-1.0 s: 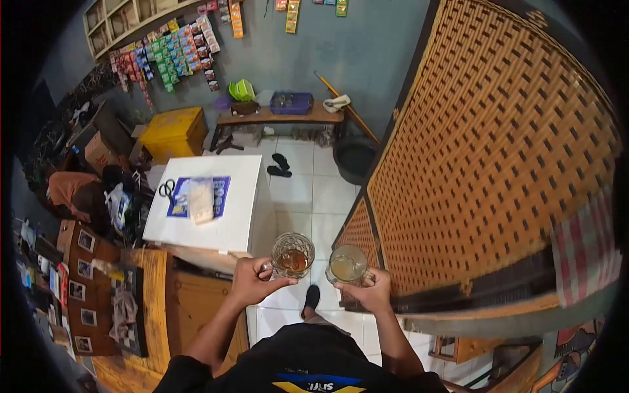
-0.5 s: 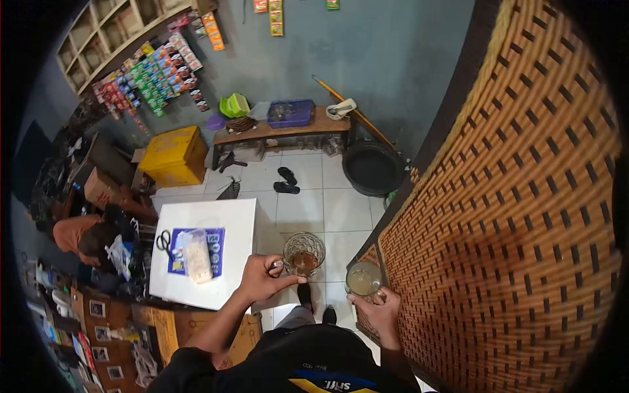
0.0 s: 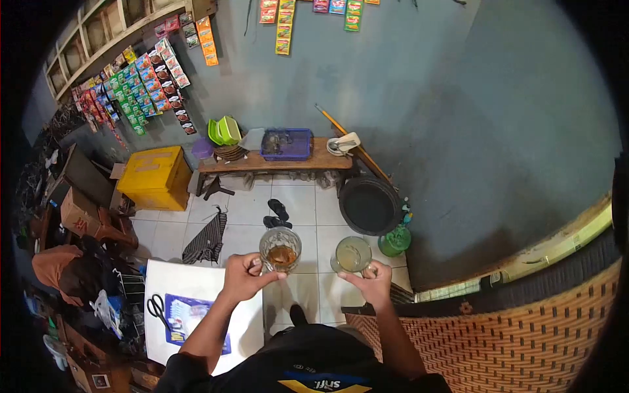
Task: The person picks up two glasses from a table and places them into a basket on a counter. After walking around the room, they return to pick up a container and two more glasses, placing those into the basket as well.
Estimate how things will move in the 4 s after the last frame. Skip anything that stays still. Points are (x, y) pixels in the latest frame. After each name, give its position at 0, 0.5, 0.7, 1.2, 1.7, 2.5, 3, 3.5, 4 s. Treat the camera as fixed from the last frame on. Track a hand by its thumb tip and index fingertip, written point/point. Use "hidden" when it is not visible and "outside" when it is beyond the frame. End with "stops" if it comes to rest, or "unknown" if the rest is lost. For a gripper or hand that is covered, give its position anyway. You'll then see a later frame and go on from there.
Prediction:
patterned glass mug with brown tea: (280, 250) (261, 186) (275, 158) (282, 126) (262, 102) (286, 136) (288, 155) (289, 154) (290, 139)
glass mug with pale drink: (352, 255) (326, 176) (332, 155) (329, 124) (303, 100) (307, 130) (302, 140) (301, 148) (301, 142)
left hand: (281, 275)/(251, 275) (266, 205)/(239, 210) (280, 174)/(257, 178) (287, 139)/(266, 138) (262, 112)/(244, 112) (280, 134)/(281, 142) (285, 158)/(284, 160) (289, 155)/(288, 161) (290, 137)/(292, 147)
right hand: (344, 274)/(351, 264) (319, 191)/(334, 192) (327, 168)/(334, 164) (325, 132)/(332, 132) (297, 106)/(303, 105) (312, 130)/(310, 136) (302, 141)/(301, 147) (300, 149)/(301, 156) (301, 141)/(299, 149)

